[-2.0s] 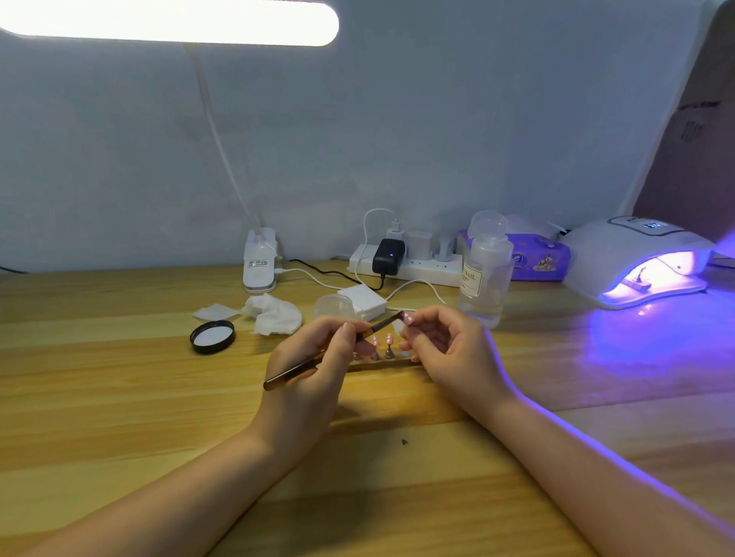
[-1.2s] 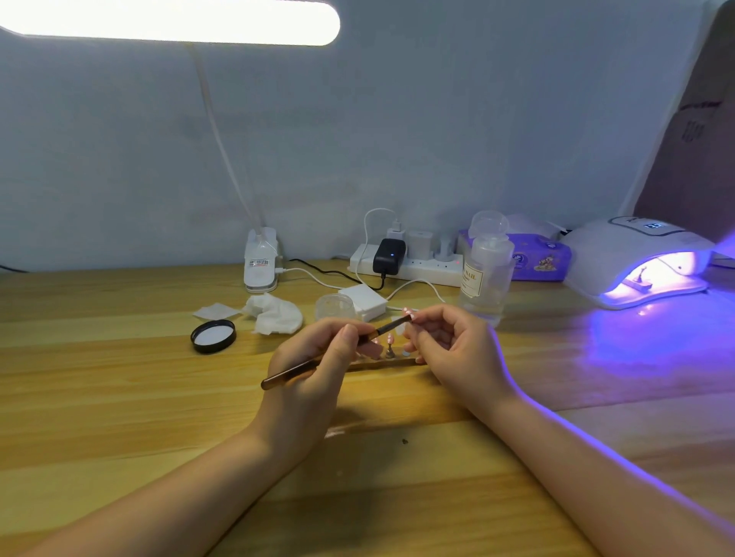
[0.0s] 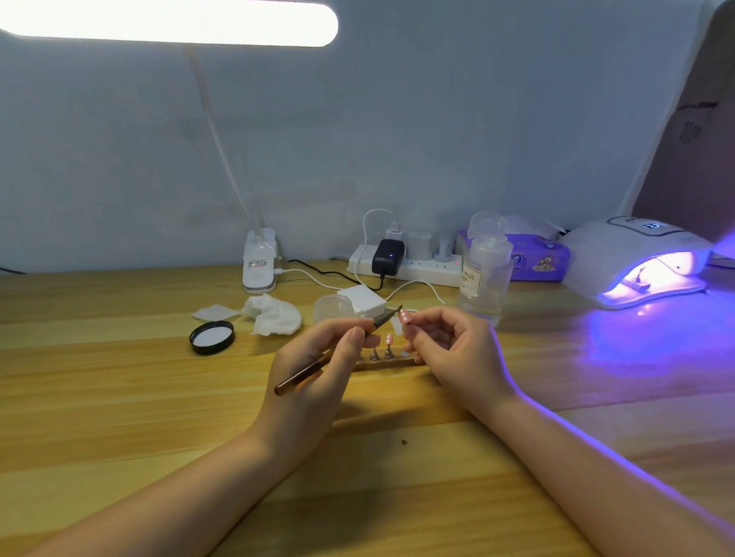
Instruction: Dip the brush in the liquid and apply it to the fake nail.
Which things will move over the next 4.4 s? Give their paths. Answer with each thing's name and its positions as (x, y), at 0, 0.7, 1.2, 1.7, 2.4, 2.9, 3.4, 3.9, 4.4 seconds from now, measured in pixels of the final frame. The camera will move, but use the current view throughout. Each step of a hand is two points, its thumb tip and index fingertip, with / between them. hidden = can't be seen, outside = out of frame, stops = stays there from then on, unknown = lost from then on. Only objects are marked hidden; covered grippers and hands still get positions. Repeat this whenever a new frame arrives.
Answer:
thin brown nail brush: (338, 350) (333, 360) (336, 356) (343, 356) (344, 365) (342, 366) (345, 369) (335, 362) (329, 348)
left hand: (362, 332)/(373, 324) (358, 337)/(374, 336) (365, 337)/(376, 327) (368, 340)/(381, 323) (369, 349)/(387, 338) (364, 347)/(383, 338) (370, 351)/(389, 344) (362, 341)/(378, 338) (349, 329)/(368, 326)

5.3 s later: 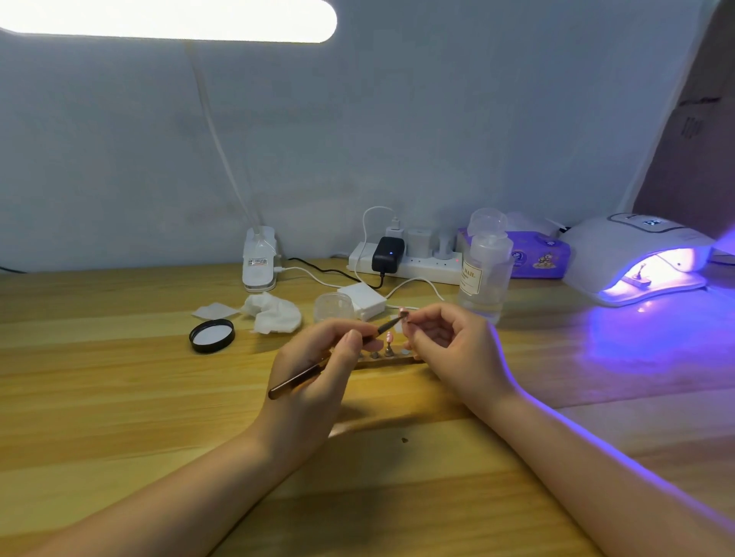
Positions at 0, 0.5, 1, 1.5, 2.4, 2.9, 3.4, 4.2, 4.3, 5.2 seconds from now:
thin brown nail brush: (335, 356) (321, 342) (322, 341) (322, 339) (323, 340) (327, 342) (330, 344) (286, 263) (300, 266) (305, 262)
pink fake nail on metal stand: (405, 315) (411, 315) (405, 334) (412, 337) (411, 338) (418, 333) stops
left hand: (363, 333)/(378, 330) (342, 323)/(354, 309) (344, 323)/(354, 310) (343, 321)/(353, 307) (344, 324)/(352, 309) (349, 324)/(356, 312) (355, 326)/(360, 314) (302, 261)/(302, 283) (315, 263)/(315, 279) (318, 255)/(318, 270)
right hand: (408, 328)/(405, 321) (410, 323)/(412, 323) (400, 341)/(408, 342) (402, 342)/(409, 349) (405, 346)/(410, 348) (419, 339)/(429, 344) (411, 347)/(436, 356) (411, 339)/(417, 343) stops

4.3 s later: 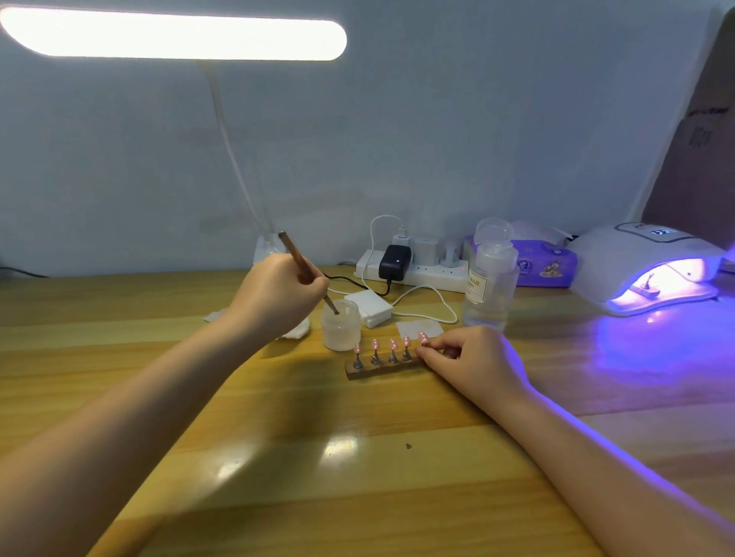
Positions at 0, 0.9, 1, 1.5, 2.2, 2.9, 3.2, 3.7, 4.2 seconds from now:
thin brown nail brush: (309, 273) (314, 270) (307, 261) (312, 332) (355, 366) (349, 378) (357, 369) stops
pink fake nail on metal stand: (424, 340) (424, 341) (423, 341) (431, 329) (415, 327) stops
left hand: (324, 271)/(323, 287) (327, 264)/(326, 278) (318, 254)/(322, 267) (339, 315)/(346, 315) (381, 348)/(388, 333) (376, 349)/(389, 352) (386, 352)/(396, 337) stops
right hand: (417, 347)/(422, 350) (417, 348)/(422, 354) (418, 346)/(422, 355) (429, 332)/(428, 333) (417, 335)/(413, 323) (416, 333)/(413, 326) (419, 337)/(412, 326) stops

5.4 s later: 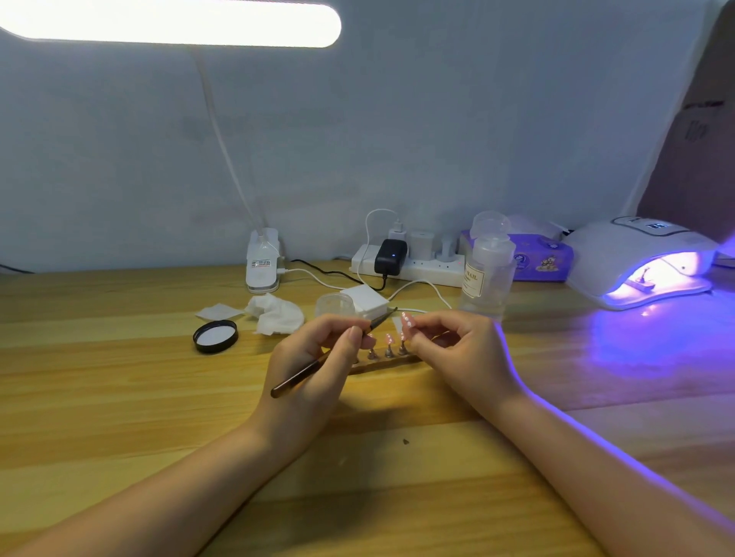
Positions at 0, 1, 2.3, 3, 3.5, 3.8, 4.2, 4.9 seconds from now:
pink fake nail on metal stand: (407, 322) (409, 320) (416, 315) (420, 332) (424, 334) (423, 330) (429, 325) (429, 325)
left hand: (357, 333)/(373, 325) (363, 334)/(376, 328) (358, 340)/(376, 340) (346, 330)/(363, 327) (354, 325)/(349, 314) (351, 335)/(350, 317) (355, 337)/(353, 318) (362, 343)/(365, 325)
right hand: (406, 330)/(403, 325) (408, 331)/(403, 321) (415, 321)/(412, 322) (415, 341)/(416, 338) (416, 344)/(420, 343) (419, 340)/(421, 347) (421, 342)/(446, 357) (410, 336)/(409, 339)

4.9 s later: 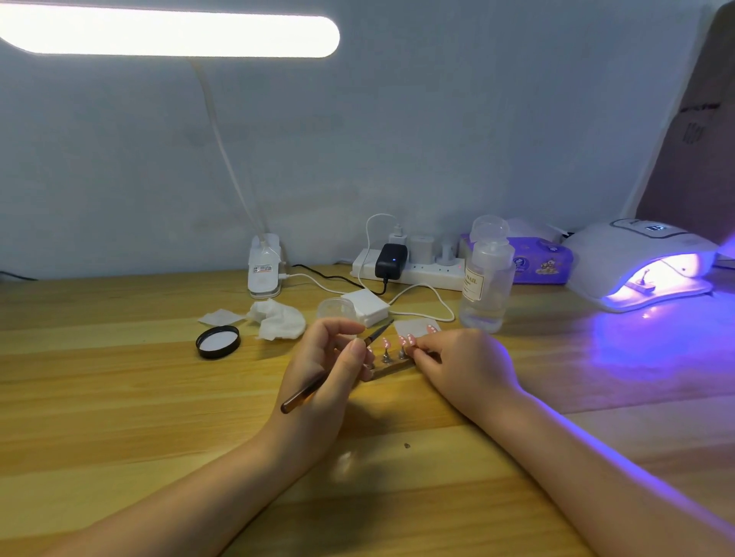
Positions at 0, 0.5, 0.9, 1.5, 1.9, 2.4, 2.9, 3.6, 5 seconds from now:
thin brown nail brush: (336, 366) (341, 368) (353, 374) (346, 371) (343, 375) (338, 362) (340, 365) (349, 376) (346, 372)
left hand: (363, 347)/(365, 330) (367, 352)/(374, 342) (383, 354)/(388, 340) (370, 347)/(385, 340) (370, 352)/(387, 351) (368, 340)/(377, 336) (368, 344)/(380, 335) (376, 354)/(389, 345) (374, 351)/(388, 340)
right hand: (411, 340)/(410, 343) (419, 347)/(411, 337) (404, 341)/(403, 329) stops

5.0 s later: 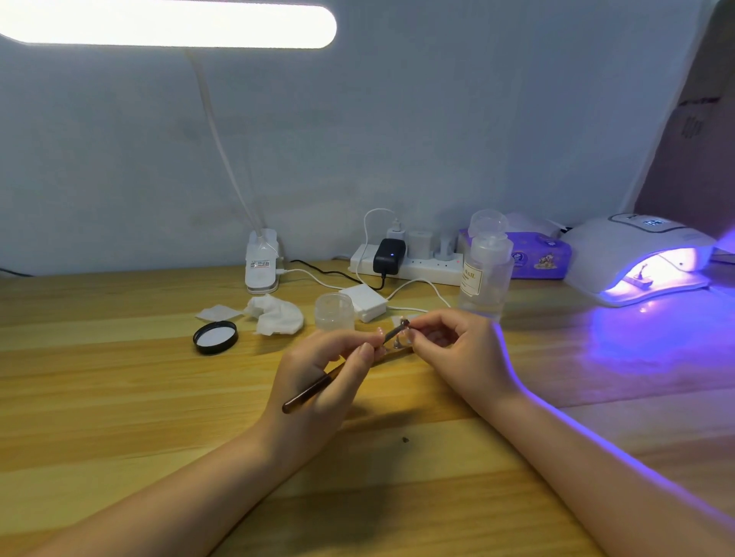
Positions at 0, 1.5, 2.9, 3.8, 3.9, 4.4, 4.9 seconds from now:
thin brown nail brush: (345, 366) (334, 354) (338, 362) (334, 358) (340, 357) (344, 362) (346, 364)
left hand: (372, 346)/(387, 334) (358, 335)/(375, 325) (363, 340)/(379, 334) (360, 339)/(374, 330) (365, 342)/(378, 327) (369, 343)/(384, 330) (373, 345)/(385, 332)

